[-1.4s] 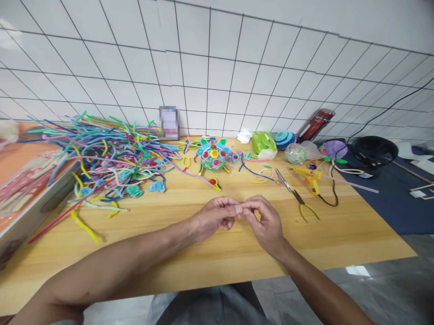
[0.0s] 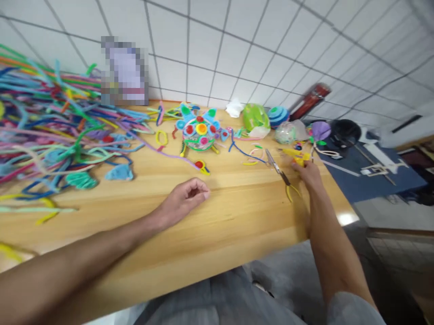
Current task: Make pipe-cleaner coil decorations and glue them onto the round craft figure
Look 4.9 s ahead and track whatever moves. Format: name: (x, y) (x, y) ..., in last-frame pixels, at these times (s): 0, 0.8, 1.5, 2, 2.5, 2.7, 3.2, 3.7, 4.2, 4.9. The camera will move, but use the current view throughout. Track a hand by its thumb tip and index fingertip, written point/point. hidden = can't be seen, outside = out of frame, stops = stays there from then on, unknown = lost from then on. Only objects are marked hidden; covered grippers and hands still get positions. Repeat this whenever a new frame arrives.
yellow hot glue gun: (300, 157) (247, 168) (245, 181) stops
left hand: (210, 196)/(205, 196) (205, 187)/(203, 188) stops
right hand: (291, 163)/(296, 167) (239, 179)/(239, 177) (239, 189)/(236, 185) (239, 189)/(238, 189) stops

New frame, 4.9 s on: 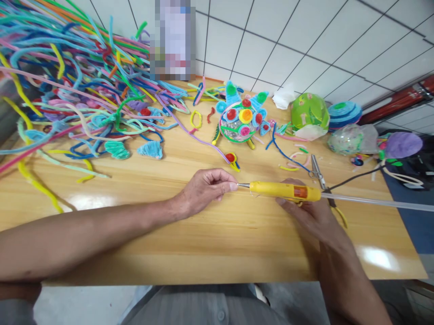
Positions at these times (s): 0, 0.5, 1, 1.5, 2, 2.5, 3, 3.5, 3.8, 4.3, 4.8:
yellow hot glue gun: (288, 191) (288, 191) (288, 192) (288, 191) (288, 190) (322, 183) (322, 177) (333, 172) (331, 172) (328, 172) (325, 172)
left hand: (240, 186)/(234, 188) (239, 187)/(234, 188) (239, 187)/(235, 188) (239, 187)/(234, 188) (238, 187)/(235, 188) (245, 179)/(233, 180) (229, 103)/(222, 109) (229, 109)/(221, 114) (227, 108)/(219, 115) (226, 109)/(219, 116) (227, 112)/(220, 117)
right hand: (279, 198)/(277, 199) (278, 198)/(277, 199) (278, 198)/(277, 199) (278, 198)/(276, 198) (278, 197)/(277, 198) (298, 193)/(293, 187) (302, 185)/(290, 181) (312, 177)/(300, 179) (310, 179)/(297, 180) (306, 179)/(296, 180) (304, 179)/(293, 178)

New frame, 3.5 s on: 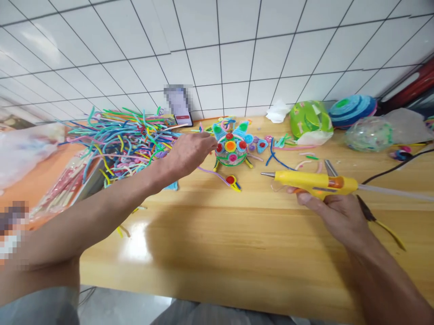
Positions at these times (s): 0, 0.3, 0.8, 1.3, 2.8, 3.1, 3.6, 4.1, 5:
yellow hot glue gun: (317, 183) (315, 184) (313, 184) (311, 184) (309, 184) (308, 184) (310, 183) (323, 175) outside
left hand: (214, 146)/(212, 149) (213, 145)/(211, 150) (213, 146)/(212, 150) (214, 147)/(213, 150) (211, 139)/(212, 142) (219, 153)/(219, 153) (215, 133)/(213, 137) unknown
right hand: (295, 192)/(291, 194) (293, 193)/(288, 195) (291, 194)/(287, 195) (290, 194)/(285, 193) (292, 195)/(285, 192) (289, 195)/(285, 194) (290, 195)/(286, 194) (301, 185)/(296, 188) (407, 190)/(404, 189)

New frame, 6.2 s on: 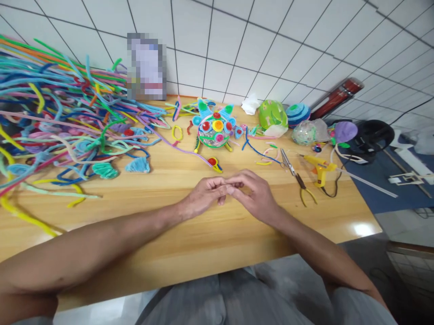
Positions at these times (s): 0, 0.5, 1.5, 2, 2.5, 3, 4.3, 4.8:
left hand: (235, 187)/(228, 195) (235, 184)/(231, 193) (233, 191)/(232, 196) (231, 207)/(231, 215) (225, 215)/(237, 220) (227, 216)/(238, 221) (237, 190)/(234, 191) (236, 189)/(230, 189)
right hand: (230, 187)/(228, 185) (239, 175)/(237, 183) (236, 184)/(240, 193) (257, 155)/(255, 164) (261, 124)/(258, 126) (244, 125)/(244, 127) (235, 188)/(233, 189) (269, 181)/(269, 179)

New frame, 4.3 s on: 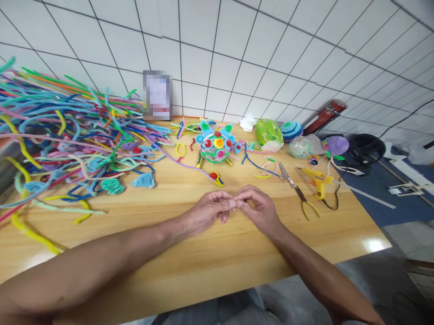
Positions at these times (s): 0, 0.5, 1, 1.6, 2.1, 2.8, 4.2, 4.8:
yellow hot glue gun: (319, 180) (319, 180) (319, 180) (313, 170) (266, 178) (266, 186) stops
left hand: (239, 203)/(236, 205) (238, 202)/(232, 202) (240, 204)/(233, 208) (234, 194)/(230, 202) (234, 190)/(228, 193) stops
right hand: (237, 201)/(235, 203) (269, 194)/(269, 192) (318, 189)/(328, 189) (301, 178)/(299, 179) (261, 188)/(260, 186) (260, 195)/(258, 194) stops

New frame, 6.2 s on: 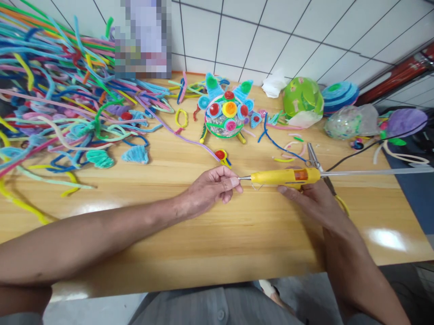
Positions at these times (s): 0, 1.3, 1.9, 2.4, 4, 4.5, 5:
yellow hot glue gun: (288, 177) (288, 177) (288, 177) (290, 176) hidden (422, 185) (422, 185)

